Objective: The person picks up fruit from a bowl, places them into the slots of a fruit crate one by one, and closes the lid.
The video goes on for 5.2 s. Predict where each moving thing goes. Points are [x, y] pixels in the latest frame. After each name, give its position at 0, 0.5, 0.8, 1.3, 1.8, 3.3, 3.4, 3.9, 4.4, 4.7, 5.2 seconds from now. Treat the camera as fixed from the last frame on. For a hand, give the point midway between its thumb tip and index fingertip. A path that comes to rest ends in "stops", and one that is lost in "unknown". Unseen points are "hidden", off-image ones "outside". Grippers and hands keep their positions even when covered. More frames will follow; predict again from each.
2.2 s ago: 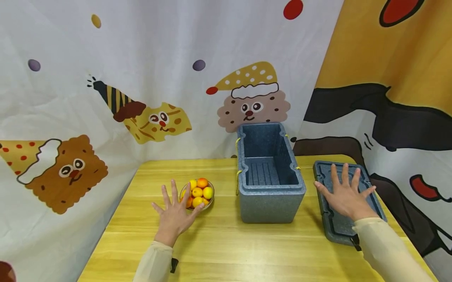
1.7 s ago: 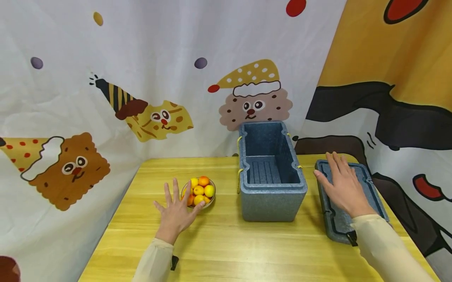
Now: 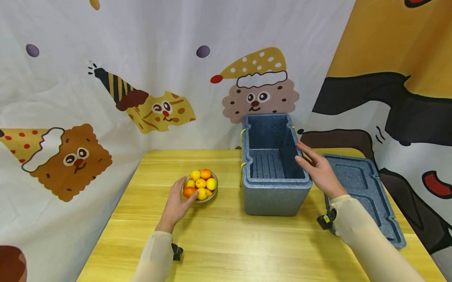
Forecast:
small red-orange fruit: [189, 192] [190, 192] [190, 192] [190, 192] [189, 190] [238, 125] [243, 122] [260, 109] [267, 110] [266, 114] [268, 114]
left hand: [193, 185] [194, 190] [194, 190] [194, 190] [193, 189] [243, 125] [248, 121] [264, 109] [271, 112] stops

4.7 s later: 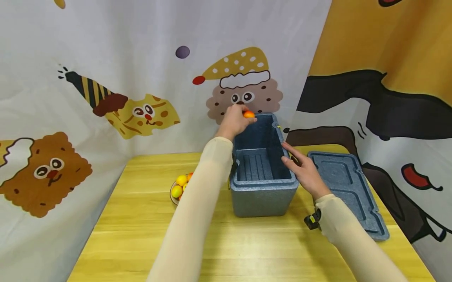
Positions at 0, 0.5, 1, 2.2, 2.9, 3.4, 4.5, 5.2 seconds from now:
small red-orange fruit: [249, 115] [251, 115] [256, 150] stops
left hand: [255, 115] [257, 115] [255, 110] [259, 108] [233, 129] [211, 149] [178, 183] [181, 190]

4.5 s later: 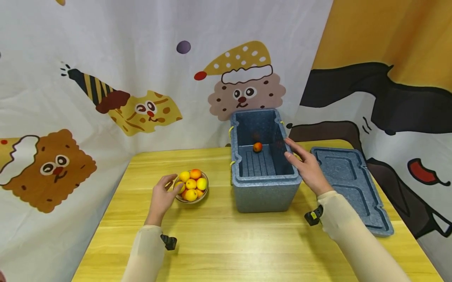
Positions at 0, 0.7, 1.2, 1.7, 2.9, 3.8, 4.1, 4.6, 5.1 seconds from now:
small yellow lemon: [180, 187] [180, 187] [180, 187] [181, 186] [180, 186] [184, 156] [189, 147] [202, 129] [216, 111]
left hand: [181, 180] [183, 186] [183, 187] [182, 186] [181, 185] [185, 156] [191, 146] [203, 128] [219, 109]

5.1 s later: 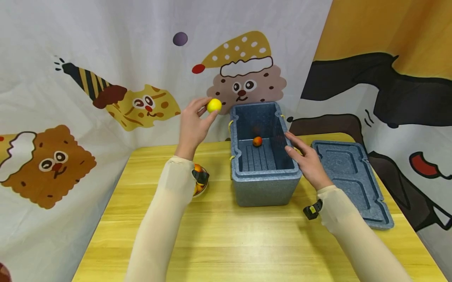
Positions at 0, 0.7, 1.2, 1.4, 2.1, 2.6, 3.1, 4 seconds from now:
small yellow lemon: [214, 106] [238, 97] [248, 97] [250, 96] [249, 98] [244, 101] [243, 103] [244, 141]
left hand: [217, 104] [241, 95] [251, 94] [252, 94] [252, 95] [247, 98] [244, 99] [237, 101]

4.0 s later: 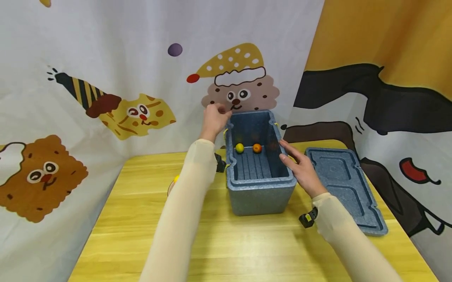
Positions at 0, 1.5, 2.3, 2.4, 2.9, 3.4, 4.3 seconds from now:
left hand: [232, 109] [198, 166] [182, 176] [180, 176] stops

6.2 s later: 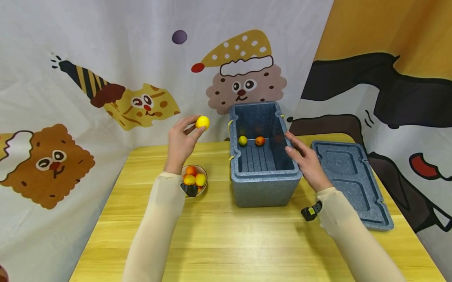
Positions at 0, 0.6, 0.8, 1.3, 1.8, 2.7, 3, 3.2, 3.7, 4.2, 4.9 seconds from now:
small yellow lemon: [203, 122] [226, 112] [234, 111] [241, 108] [248, 108] [257, 113] [258, 117] [255, 126] [251, 145] stops
left hand: [204, 122] [228, 110] [236, 108] [244, 106] [251, 106] [260, 113] [261, 114] [259, 112] [243, 103] [234, 114] [209, 137]

